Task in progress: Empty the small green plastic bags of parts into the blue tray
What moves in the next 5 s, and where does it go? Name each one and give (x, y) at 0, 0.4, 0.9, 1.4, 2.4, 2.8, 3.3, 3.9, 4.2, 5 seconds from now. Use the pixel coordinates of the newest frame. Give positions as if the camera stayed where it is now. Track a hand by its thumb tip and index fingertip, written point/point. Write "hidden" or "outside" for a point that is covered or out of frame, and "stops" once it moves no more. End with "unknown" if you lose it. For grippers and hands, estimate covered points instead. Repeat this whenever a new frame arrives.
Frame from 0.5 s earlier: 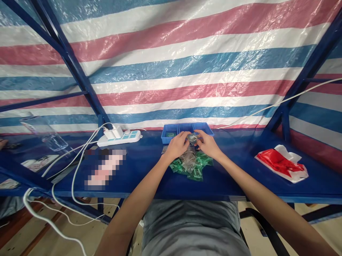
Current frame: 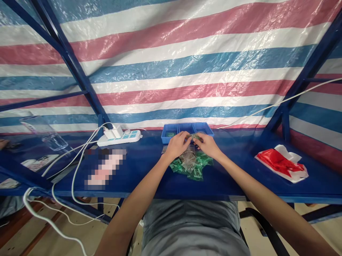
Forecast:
small green plastic bag: (194, 137) (194, 135) (191, 136) (177, 127) (170, 134) stops
left hand: (191, 138)/(190, 138) (193, 144)/(193, 131) (191, 140)/(195, 134) (178, 131)/(175, 122) (186, 137)/(188, 136) (188, 140)/(191, 139) (194, 146)/(191, 144) (193, 144)/(193, 142) (193, 143)/(193, 141) (193, 142)/(194, 139)
right hand: (194, 140)/(192, 140) (194, 138)/(195, 140) (195, 135)/(192, 131) (197, 145)/(192, 143) (199, 147)/(192, 149) (200, 145)/(192, 145) (194, 141)/(193, 136) stops

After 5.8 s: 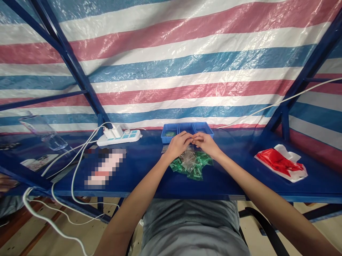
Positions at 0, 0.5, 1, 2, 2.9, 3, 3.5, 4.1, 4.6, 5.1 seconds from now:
small dark part: (193, 139) (192, 139) (191, 140) (192, 138) (189, 137) (186, 136) hidden hidden hidden hidden
left hand: (192, 139)/(194, 139) (192, 138)/(195, 138) (192, 142)/(196, 138) (191, 139)/(195, 137) (188, 138)/(190, 135) (187, 138)/(189, 135) (185, 129)/(186, 122) (186, 142)/(189, 143) stops
right hand: (192, 141)/(192, 139) (191, 142)/(191, 141) (192, 139)/(192, 140) (192, 140)/(193, 144) (195, 143)/(189, 140) (194, 143)/(190, 142) (193, 144)/(191, 143) (193, 148)/(190, 147) (195, 141)/(192, 138) (194, 141)/(193, 139)

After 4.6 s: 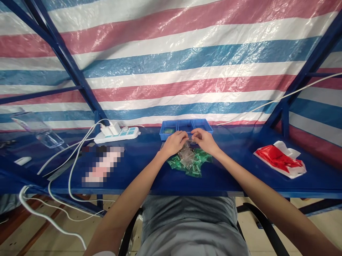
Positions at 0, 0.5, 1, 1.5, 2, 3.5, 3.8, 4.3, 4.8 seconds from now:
left hand: (187, 138)/(187, 140) (188, 139)/(187, 140) (189, 139)/(189, 140) (188, 138)/(187, 141) (188, 140)/(188, 141) (187, 136)/(188, 134) (190, 141)/(191, 135) (187, 137)/(190, 134) (184, 135)/(186, 131)
right hand: (193, 138)/(191, 135) (192, 138)/(191, 136) (192, 138)/(191, 137) (191, 138)/(192, 141) (191, 137)/(192, 138) (191, 136)/(191, 141) (192, 133)/(193, 139) (191, 133)/(190, 136) (201, 128)/(202, 122)

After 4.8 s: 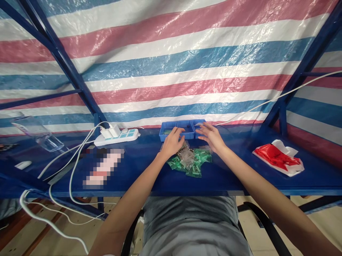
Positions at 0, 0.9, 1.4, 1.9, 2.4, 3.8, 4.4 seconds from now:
left hand: (184, 136)/(186, 132) (182, 140)/(188, 139) (190, 140)/(190, 136) (192, 143)/(190, 135) (191, 143)/(189, 135) (186, 136)/(188, 136) (188, 142)/(189, 132)
right hand: (200, 129)/(201, 122) (191, 143)/(188, 139) (192, 137)/(190, 136) (192, 137)/(190, 135) (191, 137)/(189, 136) (192, 137)/(189, 136) (190, 137)/(192, 141)

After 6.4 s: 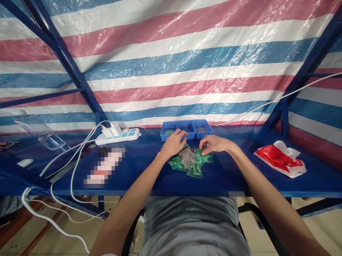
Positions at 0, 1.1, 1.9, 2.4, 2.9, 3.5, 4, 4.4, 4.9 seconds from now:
small green plastic bag: (206, 156) (198, 141) (191, 136) (191, 136) (190, 138) (190, 134) (190, 135) (192, 135) (188, 133)
left hand: (186, 138)/(188, 136) (190, 144)/(193, 138) (188, 137)/(186, 139) (185, 139)/(192, 131) (187, 137)/(189, 136) (190, 140)/(189, 133) (188, 139)/(191, 134) (187, 140)/(191, 135) (187, 135)/(184, 135)
right hand: (202, 155)/(202, 151) (196, 135)/(199, 136) (191, 138)/(192, 140) (194, 137)/(193, 133) (195, 142)/(191, 137) (191, 139)/(196, 143) (190, 138)/(190, 139) (194, 138)/(193, 133) (191, 135)/(192, 140)

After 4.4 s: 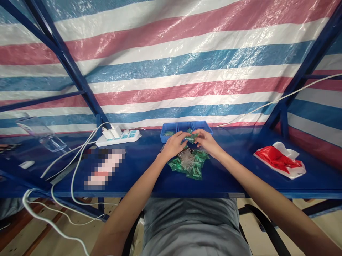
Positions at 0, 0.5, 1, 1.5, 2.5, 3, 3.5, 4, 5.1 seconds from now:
small green plastic bag: (191, 137) (188, 135) (190, 137) (183, 131) (170, 132) stops
left hand: (186, 141)/(191, 136) (187, 136)/(184, 137) (193, 144)/(185, 143) (182, 134)/(181, 136) (186, 144)/(188, 144) (185, 142)/(187, 143) (185, 145)/(187, 144) (190, 146)/(189, 146) (189, 141)/(188, 145)
right hand: (194, 139)/(192, 134) (190, 136)/(192, 141) (191, 137)/(193, 143) (190, 137)/(187, 133) (191, 149)/(191, 152) (191, 149)/(191, 153) (192, 146)/(191, 148) (191, 143)/(190, 146) (190, 143)/(193, 147)

